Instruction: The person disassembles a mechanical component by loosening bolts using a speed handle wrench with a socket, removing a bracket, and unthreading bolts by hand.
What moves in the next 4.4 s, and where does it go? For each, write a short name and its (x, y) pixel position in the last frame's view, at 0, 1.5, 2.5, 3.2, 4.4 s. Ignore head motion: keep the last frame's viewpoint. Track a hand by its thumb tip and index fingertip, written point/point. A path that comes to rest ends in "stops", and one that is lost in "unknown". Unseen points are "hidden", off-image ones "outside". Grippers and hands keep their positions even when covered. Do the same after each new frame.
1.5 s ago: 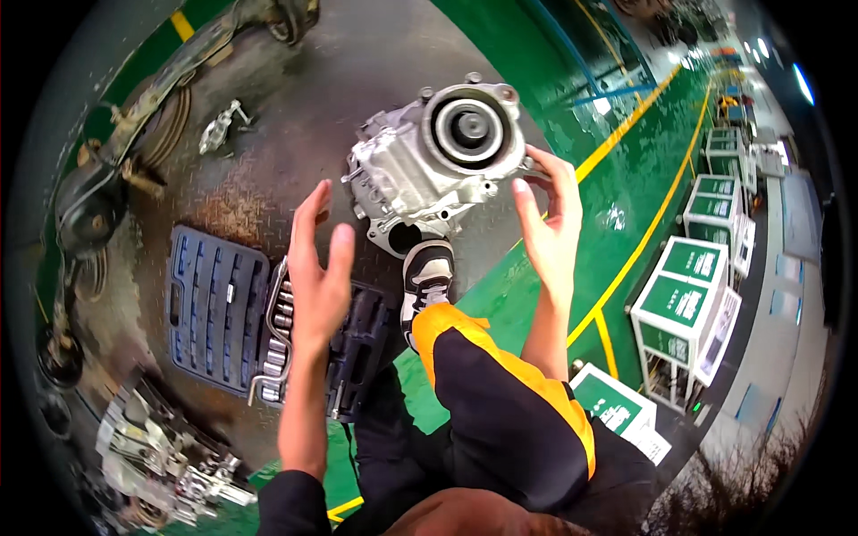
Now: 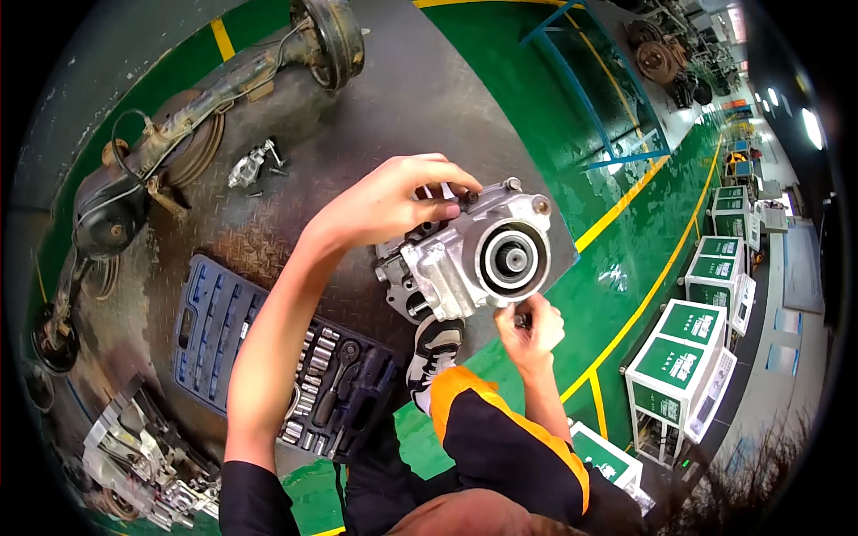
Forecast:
loose steel bolt: (521, 319) (542, 318) (534, 315) (532, 313) (532, 301)
left hand: (459, 214)/(478, 191) (364, 358)/(374, 359) (338, 369)/(346, 369) (335, 369)/(344, 371) (329, 372)/(338, 373)
right hand: (504, 301)/(519, 289) (521, 295)/(530, 284) (503, 294)/(524, 280) (510, 287)/(523, 279) (510, 273)/(511, 288)

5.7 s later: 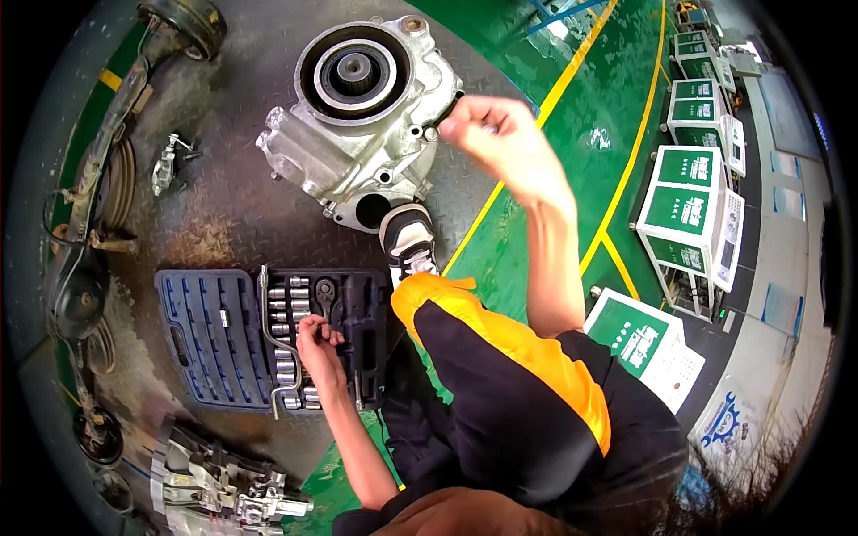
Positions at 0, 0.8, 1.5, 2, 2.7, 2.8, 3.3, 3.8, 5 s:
silver hex-head housing bolt: (432, 134) (430, 121) (422, 124) (427, 128) (426, 127) (426, 127) (425, 126) (425, 121) (418, 121)
right hand: (440, 123)/(454, 148) (423, 129)/(433, 161) (423, 124)/(425, 150) (438, 122)/(433, 143) (454, 113)/(445, 125) (452, 121)/(449, 142) (430, 128)/(430, 151) (425, 122)/(428, 161) (422, 121)/(435, 156)

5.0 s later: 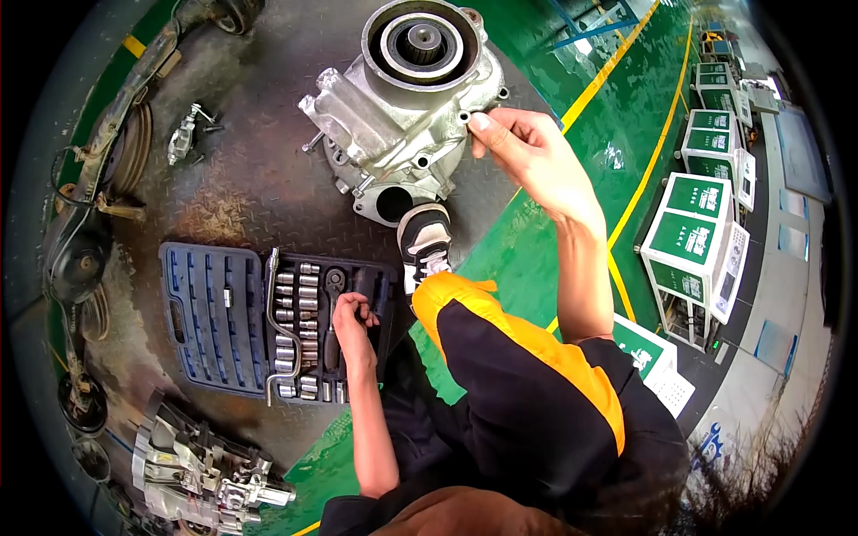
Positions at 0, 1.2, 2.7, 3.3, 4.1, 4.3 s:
loose steel bolt: hidden (523, 153) (500, 157) (516, 154) (529, 157) (530, 154)
left hand: (359, 301)/(367, 299) (360, 299)/(369, 298) (334, 308)/(345, 309) (325, 313)/(338, 314) (335, 319)/(344, 318) (336, 318)/(345, 317)
right hand: (474, 122)/(479, 157) (481, 131)/(493, 121) (463, 131)/(474, 124) (470, 131)/(477, 133) (482, 132)/(485, 130) (489, 130)/(490, 128)

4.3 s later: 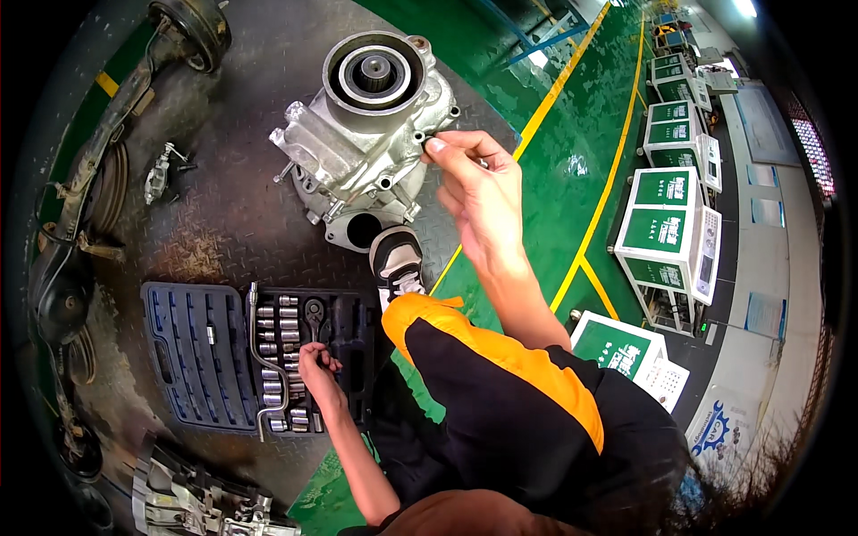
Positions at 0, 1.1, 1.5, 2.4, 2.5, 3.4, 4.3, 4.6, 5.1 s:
loose steel bolt: (481, 163) (476, 163) (497, 155) (474, 167) (474, 167) hidden hidden hidden (479, 164)

